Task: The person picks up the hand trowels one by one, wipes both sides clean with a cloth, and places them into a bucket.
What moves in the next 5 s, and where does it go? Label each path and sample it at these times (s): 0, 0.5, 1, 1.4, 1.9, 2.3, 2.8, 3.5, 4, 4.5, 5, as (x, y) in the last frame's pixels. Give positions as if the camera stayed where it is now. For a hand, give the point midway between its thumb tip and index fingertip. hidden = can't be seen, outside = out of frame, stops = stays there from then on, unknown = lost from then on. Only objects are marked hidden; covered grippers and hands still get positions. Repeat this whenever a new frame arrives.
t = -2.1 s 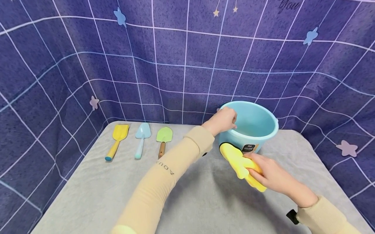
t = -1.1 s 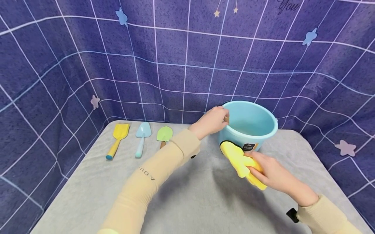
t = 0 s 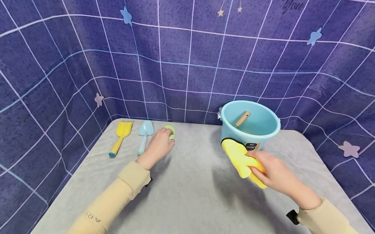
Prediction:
light green trowel with wooden handle: (169, 133) (167, 139) (166, 139) (166, 138) (164, 137) (161, 136) (163, 139) (173, 139) (185, 148) (197, 156) (205, 158)
yellow cloth with black trim: (243, 162) (243, 163) (243, 163) (242, 163) (242, 162) (245, 162) (247, 157) (244, 149) (236, 149) (227, 151) (223, 154)
left hand: (170, 137) (161, 147) (162, 149) (161, 147) (157, 144) (154, 140) (154, 143) (159, 146) (168, 156) (179, 164) (189, 164)
right hand: (244, 162) (243, 163) (243, 163) (242, 162) (242, 162) (245, 161) (248, 157) (246, 149) (237, 148) (229, 153) (223, 158)

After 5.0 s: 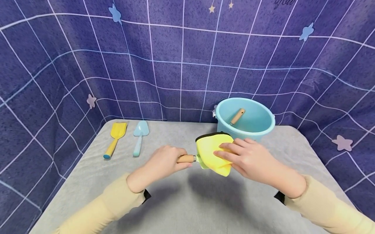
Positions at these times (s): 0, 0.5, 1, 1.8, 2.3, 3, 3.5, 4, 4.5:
light green trowel with wooden handle: (197, 159) (198, 162) (200, 164) (201, 163) (194, 162) (185, 161) (186, 164) (197, 162) (199, 162)
yellow cloth with black trim: (219, 153) (219, 158) (221, 159) (228, 158) (231, 159) (235, 160) (234, 149) (223, 146) (217, 151)
left hand: (185, 164) (190, 168) (191, 169) (186, 168) (177, 168) (170, 168) (170, 170) (183, 168) (187, 168)
right hand: (218, 156) (218, 162) (218, 164) (226, 162) (229, 162) (231, 162) (234, 151) (220, 149) (213, 153)

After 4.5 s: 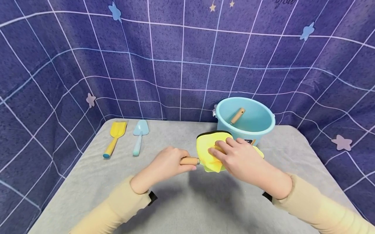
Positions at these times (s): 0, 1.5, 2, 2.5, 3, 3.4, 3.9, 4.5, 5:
light green trowel with wooden handle: (199, 161) (195, 161) (189, 161) (185, 159) (183, 157) (183, 157) (193, 157) (199, 160) (197, 162)
yellow cloth with black trim: (217, 150) (225, 152) (228, 151) (231, 151) (234, 152) (233, 147) (223, 143) (216, 149) (215, 154)
left hand: (187, 168) (180, 167) (173, 166) (170, 165) (168, 163) (168, 164) (178, 162) (185, 165) (188, 168)
right hand: (214, 152) (222, 155) (225, 154) (228, 153) (232, 155) (232, 150) (221, 146) (213, 151) (213, 157)

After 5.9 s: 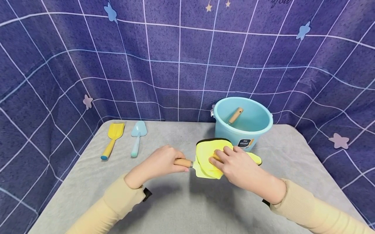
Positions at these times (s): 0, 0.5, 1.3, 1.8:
light green trowel with wooden handle: (196, 165) (192, 166) (184, 164) (179, 157)
yellow cloth with black trim: (217, 157) (221, 158) (229, 159) (230, 161)
left hand: (183, 169) (176, 170) (170, 170) (164, 163)
right hand: (214, 161) (217, 162) (225, 161) (226, 163)

